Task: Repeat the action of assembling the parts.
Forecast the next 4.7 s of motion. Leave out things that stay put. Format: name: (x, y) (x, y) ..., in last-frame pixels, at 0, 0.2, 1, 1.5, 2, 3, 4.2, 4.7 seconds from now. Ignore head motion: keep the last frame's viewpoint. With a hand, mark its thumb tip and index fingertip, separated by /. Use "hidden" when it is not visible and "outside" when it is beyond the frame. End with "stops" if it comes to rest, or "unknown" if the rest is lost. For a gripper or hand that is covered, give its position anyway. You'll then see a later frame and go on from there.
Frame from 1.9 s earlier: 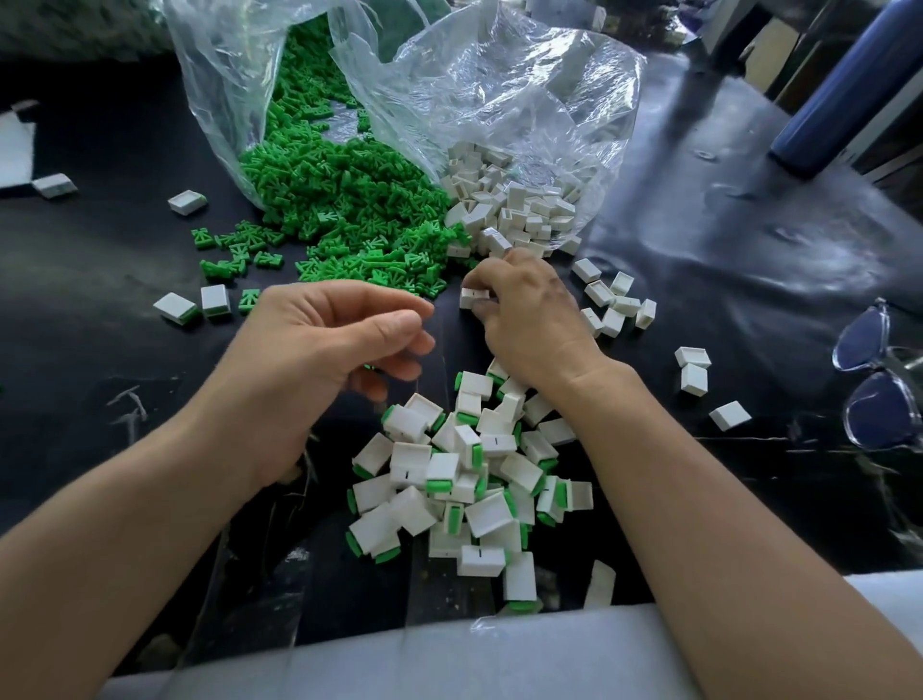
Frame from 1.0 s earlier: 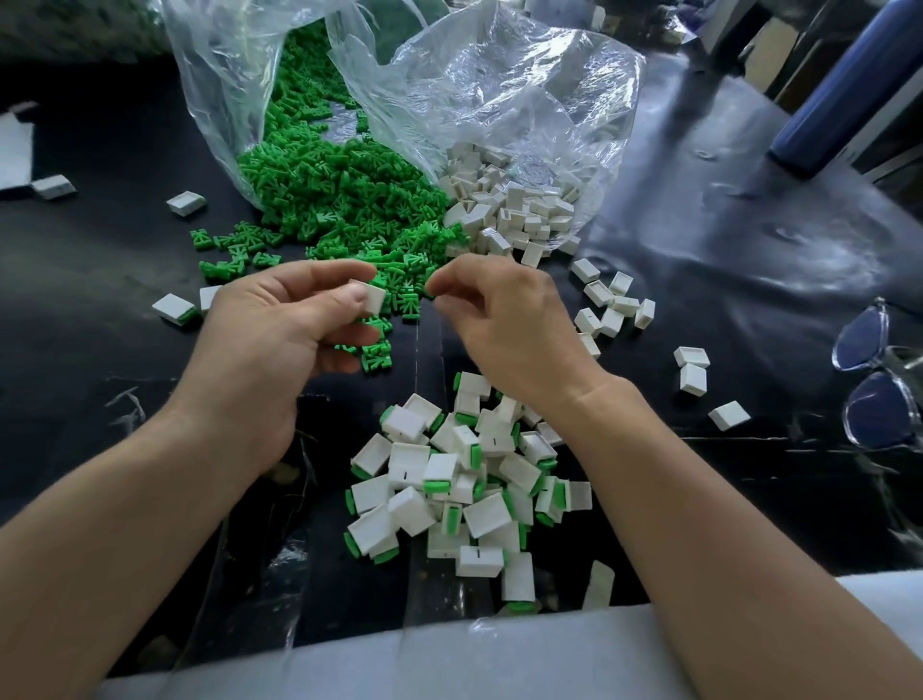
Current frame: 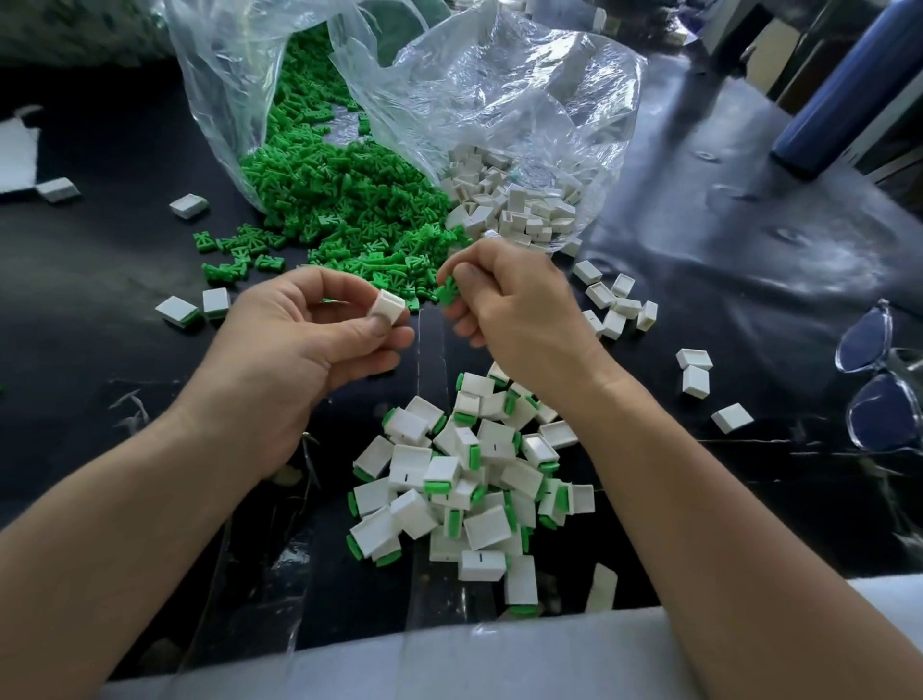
white plastic housing: (387, 307) (387, 307) (398, 313) (398, 314) (390, 310) (394, 335) hidden hidden
green plastic clip: (446, 293) (439, 299) (426, 301) (420, 306) (408, 301) hidden hidden (407, 291)
left hand: (393, 323)/(382, 297) (395, 323)/(387, 297) (405, 330)/(400, 308) (405, 328)/(404, 308) (403, 319)/(406, 300) (417, 355)/(412, 332) (418, 323)/(438, 287) (433, 314)/(442, 296)
right hand: (452, 263)/(432, 283) (446, 270)/(425, 291) (421, 275)/(419, 293) (416, 275)/(406, 301) (404, 295)/(419, 325) (407, 324)/(427, 344) (394, 276)/(370, 335) (400, 264)/(373, 316)

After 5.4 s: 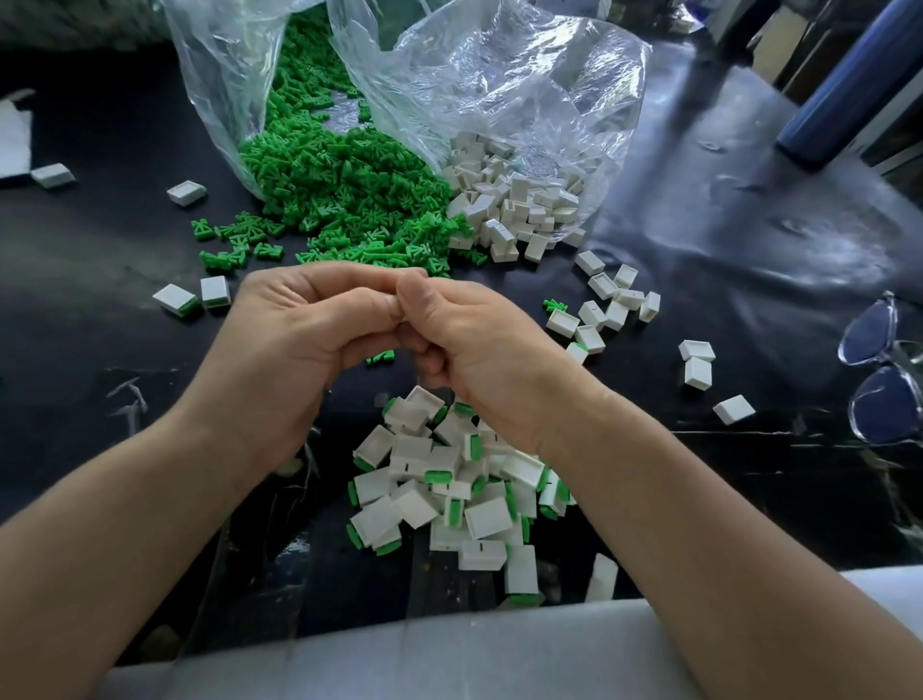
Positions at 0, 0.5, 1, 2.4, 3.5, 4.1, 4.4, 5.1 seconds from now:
white plastic housing: (591, 315) (591, 315) (591, 315) hidden (338, 268) (367, 287) (384, 290) (399, 305)
green plastic clip: hidden hidden hidden hidden (378, 343) (421, 331) (450, 273) (412, 299)
left hand: (404, 311)/(438, 295) (423, 319)/(434, 290) (406, 296)/(438, 287) (400, 290)/(431, 297) (339, 266)/(348, 244) (367, 295)/(383, 261) (388, 304)/(396, 274) (412, 310)/(407, 297)
right hand: (392, 278)/(346, 303) (392, 283)/(354, 312) (407, 251)/(396, 317) (576, 296)/(540, 279) (384, 339)/(344, 311) (413, 332)/(395, 316) (438, 278)/(449, 278) (413, 294)/(411, 301)

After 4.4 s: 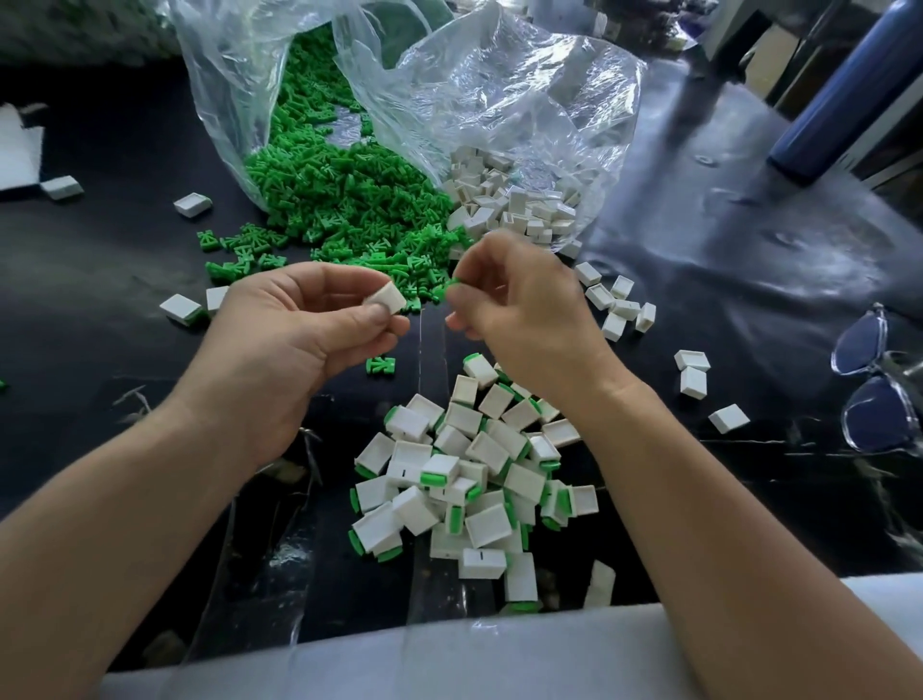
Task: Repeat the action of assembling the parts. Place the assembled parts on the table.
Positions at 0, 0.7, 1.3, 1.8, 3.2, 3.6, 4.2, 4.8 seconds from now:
white plastic housing: (387, 300) (401, 315) (401, 340) (401, 313) hidden hidden hidden hidden
green plastic clip: (451, 284) (414, 309) (411, 338) (408, 309) hidden (414, 297) hidden hidden
left hand: (391, 315)/(399, 285) (415, 320)/(410, 308) (418, 346)/(416, 334) (407, 319)/(417, 309) (426, 324)/(455, 294) (430, 313)/(447, 283) (408, 322)/(448, 310) (418, 320)/(442, 304)
right hand: (440, 289)/(451, 289) (415, 305)/(414, 312) (419, 326)/(408, 334) (413, 294)/(432, 332) (399, 266)/(359, 348) (408, 260)/(401, 326) (399, 283)/(360, 331) (393, 284)/(364, 316)

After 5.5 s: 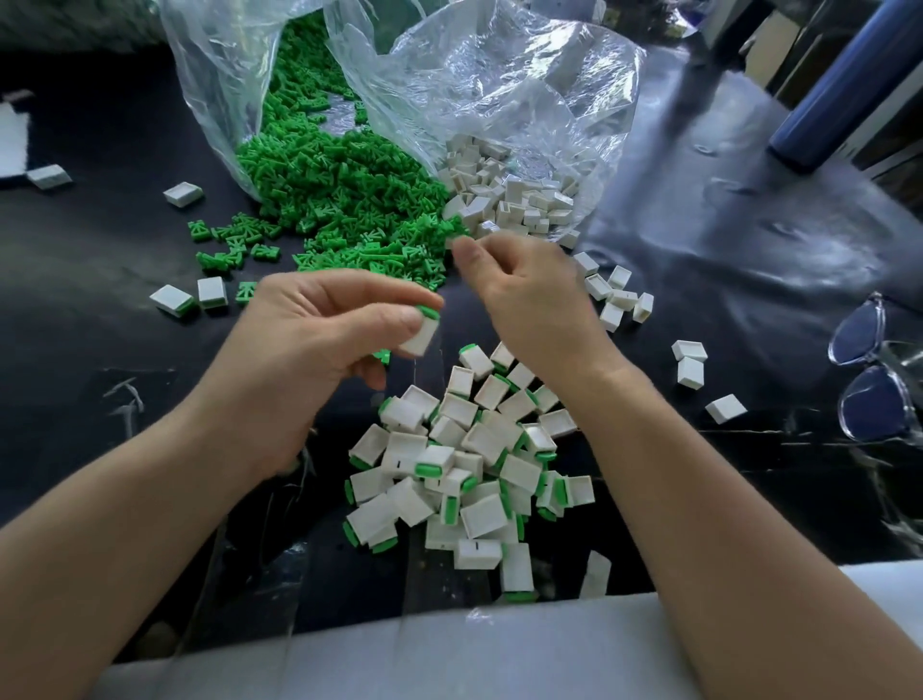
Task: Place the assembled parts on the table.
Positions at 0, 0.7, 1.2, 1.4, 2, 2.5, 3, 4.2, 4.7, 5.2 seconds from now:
white plastic housing: hidden (480, 257) (403, 293) (383, 298) (392, 306) (394, 306) (394, 303) (391, 297) hidden hidden
green plastic clip: hidden hidden hidden hidden (449, 299) (436, 272) (410, 293) (409, 288) (405, 286) (402, 285)
left hand: (427, 323)/(454, 299) (430, 323)/(451, 328) (426, 316)/(426, 254) (413, 311)/(410, 274) (394, 323)/(405, 290) (403, 322)/(402, 295) (407, 320)/(398, 293) (407, 311)/(406, 289) (436, 317)/(446, 303) (421, 302)/(443, 289)
right hand: (448, 234)/(447, 281) (466, 270)/(465, 289) (408, 255)/(409, 302) (411, 258)/(415, 299) (436, 297)/(443, 283) (440, 239)/(441, 283) (413, 264)/(406, 290) (426, 232)/(422, 313) (394, 251)/(379, 338) (392, 254)/(388, 328)

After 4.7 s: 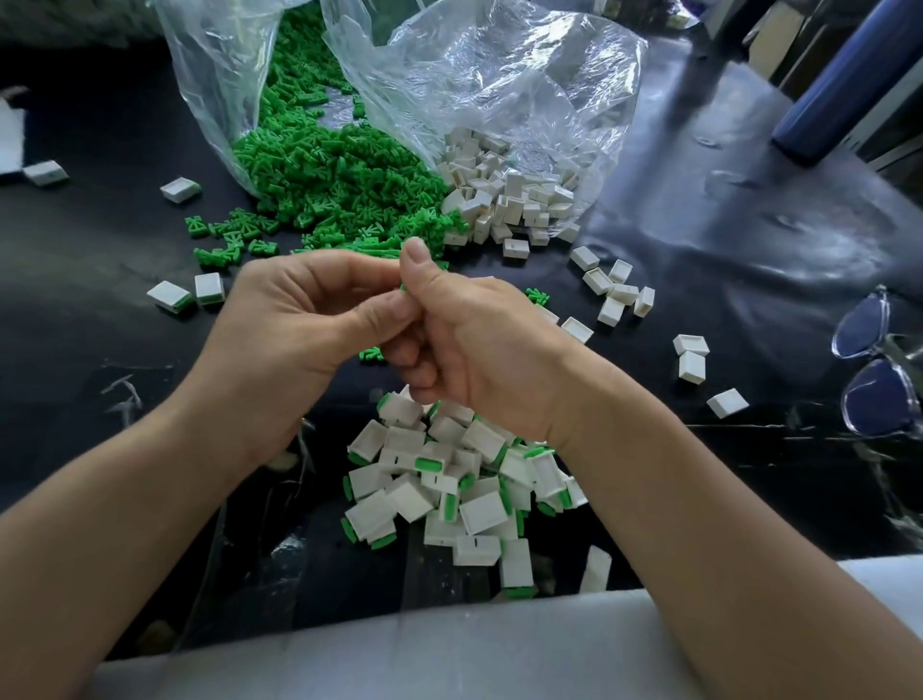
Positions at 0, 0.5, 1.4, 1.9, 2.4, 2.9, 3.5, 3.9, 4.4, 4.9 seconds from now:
white plastic housing: hidden hidden (401, 306) (401, 307) (400, 309) (411, 308) (460, 427) stops
white plastic housing: hidden hidden hidden (488, 286) (488, 286) (488, 286) (473, 303) (387, 306) (385, 302) (380, 295)
left hand: (432, 310)/(443, 296) (418, 295)/(440, 282) (404, 303)/(433, 288) (391, 303)/(430, 288) (408, 304)/(429, 289) (414, 306)/(435, 295) (406, 292)/(420, 288) (414, 318)/(419, 289) (393, 304)/(400, 283) (390, 316)/(390, 288)
right hand: (390, 244)/(376, 332) (388, 247)/(385, 322) (389, 261)/(398, 331) (387, 263)/(360, 301) (389, 262)/(381, 332) (465, 251)/(453, 255) (459, 296)/(456, 289) (391, 315)/(397, 290) (429, 302)/(424, 272) (435, 277)/(439, 270)

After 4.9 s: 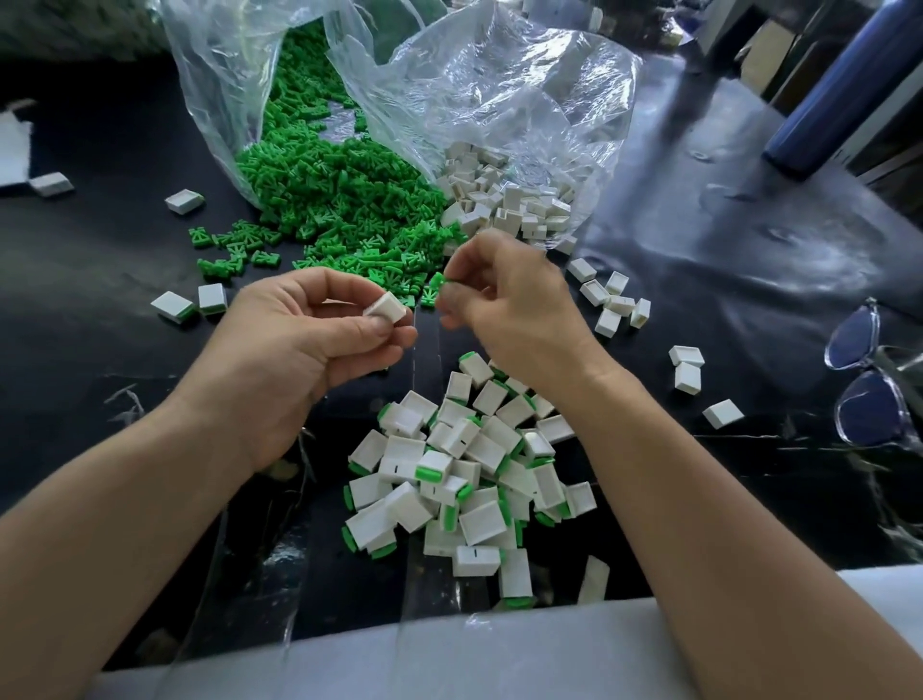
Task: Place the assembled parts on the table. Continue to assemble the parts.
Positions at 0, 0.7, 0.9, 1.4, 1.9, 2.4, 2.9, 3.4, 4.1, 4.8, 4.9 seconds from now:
white plastic housing: (385, 310) (391, 316) (391, 316) (397, 331) (399, 311) (394, 302) (396, 312) (397, 320) (388, 318) (378, 317) (376, 317)
green plastic clip: (434, 289) (406, 305) (405, 307) (408, 326) (405, 300) (412, 293) (404, 295) (397, 297) hidden hidden hidden
left hand: (392, 328)/(392, 301) (402, 323)/(397, 307) (402, 324)/(397, 308) (416, 343)/(411, 331) (411, 324)/(405, 307) (412, 321)/(420, 304) (418, 318)/(439, 284) (392, 310)/(437, 299) (413, 324)/(430, 310) (392, 318)/(423, 314) (392, 320)/(422, 317)
right hand: (436, 290)/(440, 283) (409, 305)/(399, 293) (404, 298)/(408, 317) (408, 312)/(414, 328) (401, 298)/(405, 316) (407, 245)/(356, 354) (387, 268)/(353, 341) (386, 282)/(342, 326) (382, 296)/(378, 345) (386, 300)/(356, 338) (386, 301)/(362, 343)

